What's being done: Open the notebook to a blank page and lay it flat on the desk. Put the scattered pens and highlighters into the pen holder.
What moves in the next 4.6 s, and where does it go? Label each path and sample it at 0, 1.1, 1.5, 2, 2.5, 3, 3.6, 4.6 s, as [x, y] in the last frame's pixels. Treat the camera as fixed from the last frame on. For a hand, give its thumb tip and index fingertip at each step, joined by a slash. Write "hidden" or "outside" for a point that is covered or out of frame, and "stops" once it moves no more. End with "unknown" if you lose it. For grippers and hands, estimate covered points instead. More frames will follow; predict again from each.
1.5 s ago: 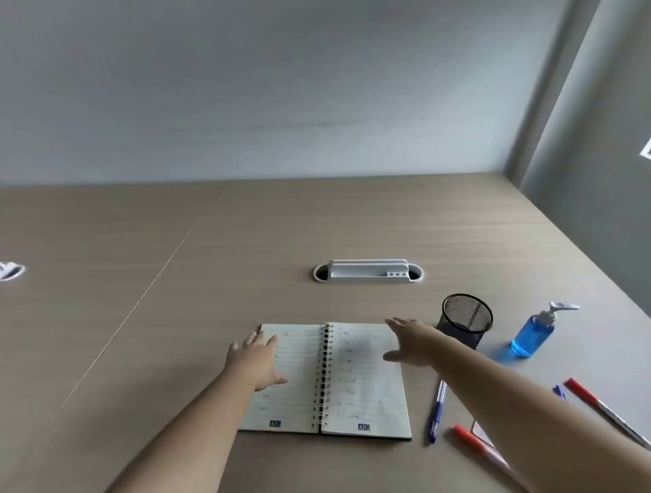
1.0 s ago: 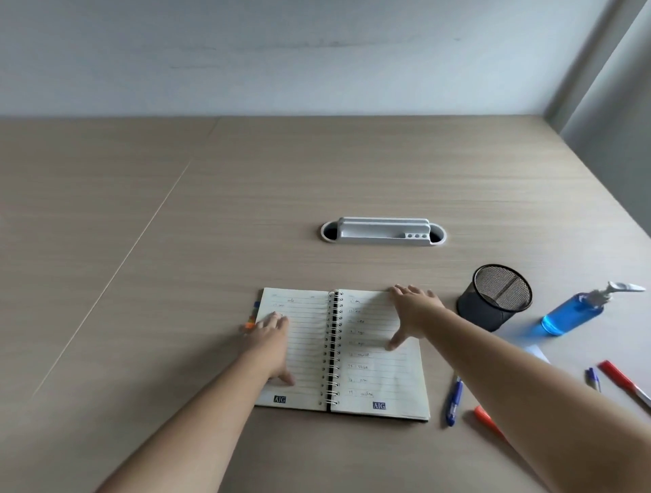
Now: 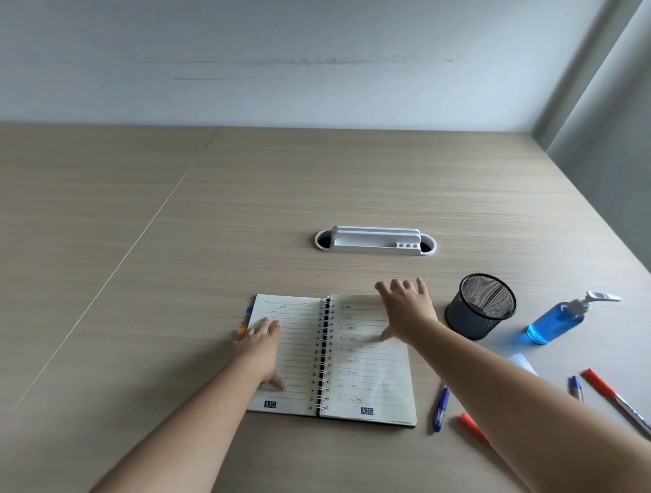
spiral notebook: [324, 356] [322, 357] [324, 356] [324, 356] [323, 356] [335, 312] [336, 291] [335, 290]
clear pen with blue grip: [445, 396] [445, 396] [445, 396] [445, 396] [445, 396] [445, 396] [445, 396] [453, 383]
orange-capped marker: [475, 429] [475, 429] [475, 429] [475, 429] [475, 429] [475, 429] [475, 429] [527, 430]
left hand: [285, 388]/[275, 314] [258, 342]/[238, 342] [265, 342]/[251, 303] [307, 393]/[314, 307] [298, 406]/[293, 342] [311, 356]/[299, 303] [322, 331]/[301, 291] [432, 404]/[419, 400]
right hand: [377, 336]/[380, 286] [367, 370]/[366, 329] [377, 382]/[371, 330] [377, 383]/[372, 330] [357, 424]/[364, 359] [371, 364]/[376, 307] [376, 334]/[379, 297] [511, 420]/[516, 416]

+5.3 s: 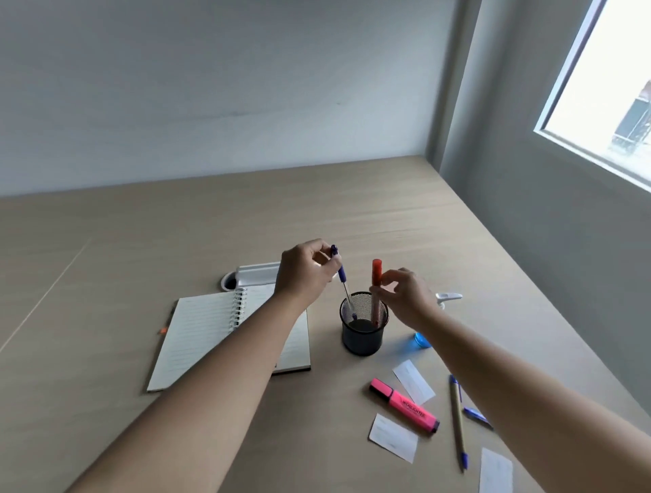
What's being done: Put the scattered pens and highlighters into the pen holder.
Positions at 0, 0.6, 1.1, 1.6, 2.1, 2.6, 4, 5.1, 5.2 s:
clear pen with blue grip: [344, 284] [357, 301] stops
orange-capped marker: [376, 292] [365, 306] stops
pink highlighter: [405, 406] [405, 406] [408, 408] [400, 385] [351, 291] [359, 319] stops
brown pen with blue cap: [459, 423] [459, 423] [456, 411] [444, 377] [382, 290] [374, 307] stops
red-capped marker: [501, 394] [501, 394] [501, 394] [501, 394] hidden hidden [471, 368] hidden hidden
blue ballpoint pen: [479, 418] [479, 418] [479, 418] [479, 418] [479, 418] [479, 418] [573, 398] [381, 307] [379, 308]
left hand: [338, 258]/[336, 263] [345, 313]/[345, 301] [389, 404]/[390, 383] [386, 389]/[388, 374] [353, 282]/[350, 278] [349, 304]/[347, 281] [474, 362]/[466, 356] [350, 299]/[343, 289] [355, 303]/[353, 292]
right hand: [370, 289]/[374, 287] [409, 320]/[407, 322] [448, 413]/[466, 420] [441, 387]/[446, 392] [379, 294]/[381, 295] [382, 306]/[382, 304] [568, 430]/[564, 423] [377, 311]/[379, 307] [377, 307]/[379, 302]

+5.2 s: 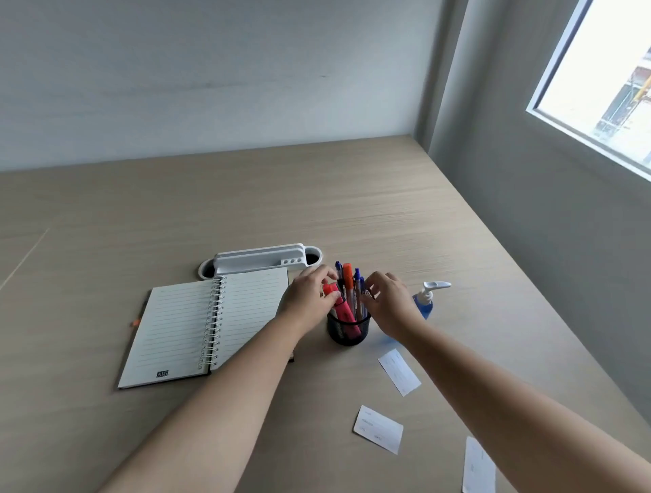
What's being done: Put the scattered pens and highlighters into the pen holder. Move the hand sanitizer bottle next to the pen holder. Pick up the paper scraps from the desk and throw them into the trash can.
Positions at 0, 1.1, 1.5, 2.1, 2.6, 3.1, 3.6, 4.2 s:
clear pen with blue grip: [341, 283] [325, 258] [311, 231] stops
orange-capped marker: [350, 288] [334, 263] [320, 237] stops
pink highlighter: [343, 309] [335, 290] [322, 261] stops
brown pen with blue cap: [358, 293] [344, 274] [329, 247] stops
red-capped marker: hidden [324, 278] [310, 250] stops
blue ballpoint pen: [364, 296] [349, 273] [333, 246] stops
black mesh pen holder: [348, 316] [336, 296] [322, 267] stops
blue hand sanitizer bottle: [422, 308] [422, 308] [422, 308] [422, 308] [420, 312] [386, 261] [377, 260] [377, 263]
left hand: [339, 292]/[337, 280] [318, 291]/[315, 289] [304, 261]/[299, 260] [337, 314]/[339, 318] [436, 292]/[434, 285] [395, 236]/[396, 232] [383, 241]/[376, 224] [415, 383]/[382, 346]
right hand: [362, 295]/[364, 289] [353, 291]/[350, 286] [335, 260]/[336, 258] [392, 340]/[387, 343] [415, 325]/[416, 302] [383, 269]/[386, 252] [382, 268]/[387, 250] [475, 457]/[478, 396]

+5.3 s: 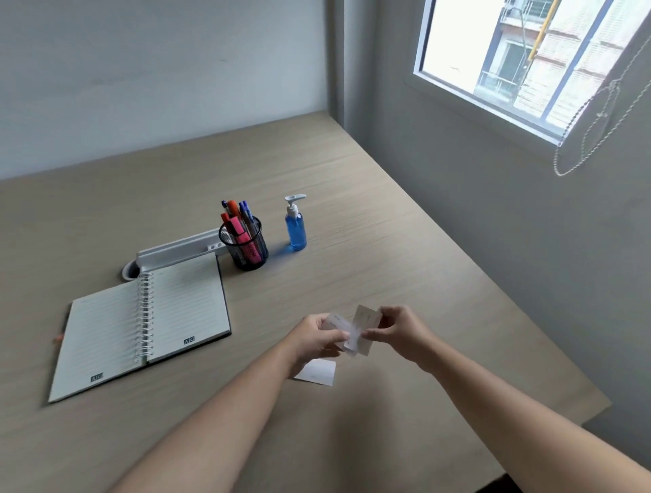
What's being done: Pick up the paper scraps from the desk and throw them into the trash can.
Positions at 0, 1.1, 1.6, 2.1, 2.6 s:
white paper scrap: [341, 331] [218, 370] [318, 356] outside outside
white paper scrap: [364, 328] [243, 369] [337, 371] outside outside
white paper scrap: [316, 372] [314, 360] [411, 371] outside outside
left hand: [347, 339]/[350, 333] [231, 383]/[231, 369] [323, 378]/[324, 366] outside outside
right hand: [361, 336]/[365, 332] [315, 362]/[302, 343] [417, 380]/[424, 391] outside outside

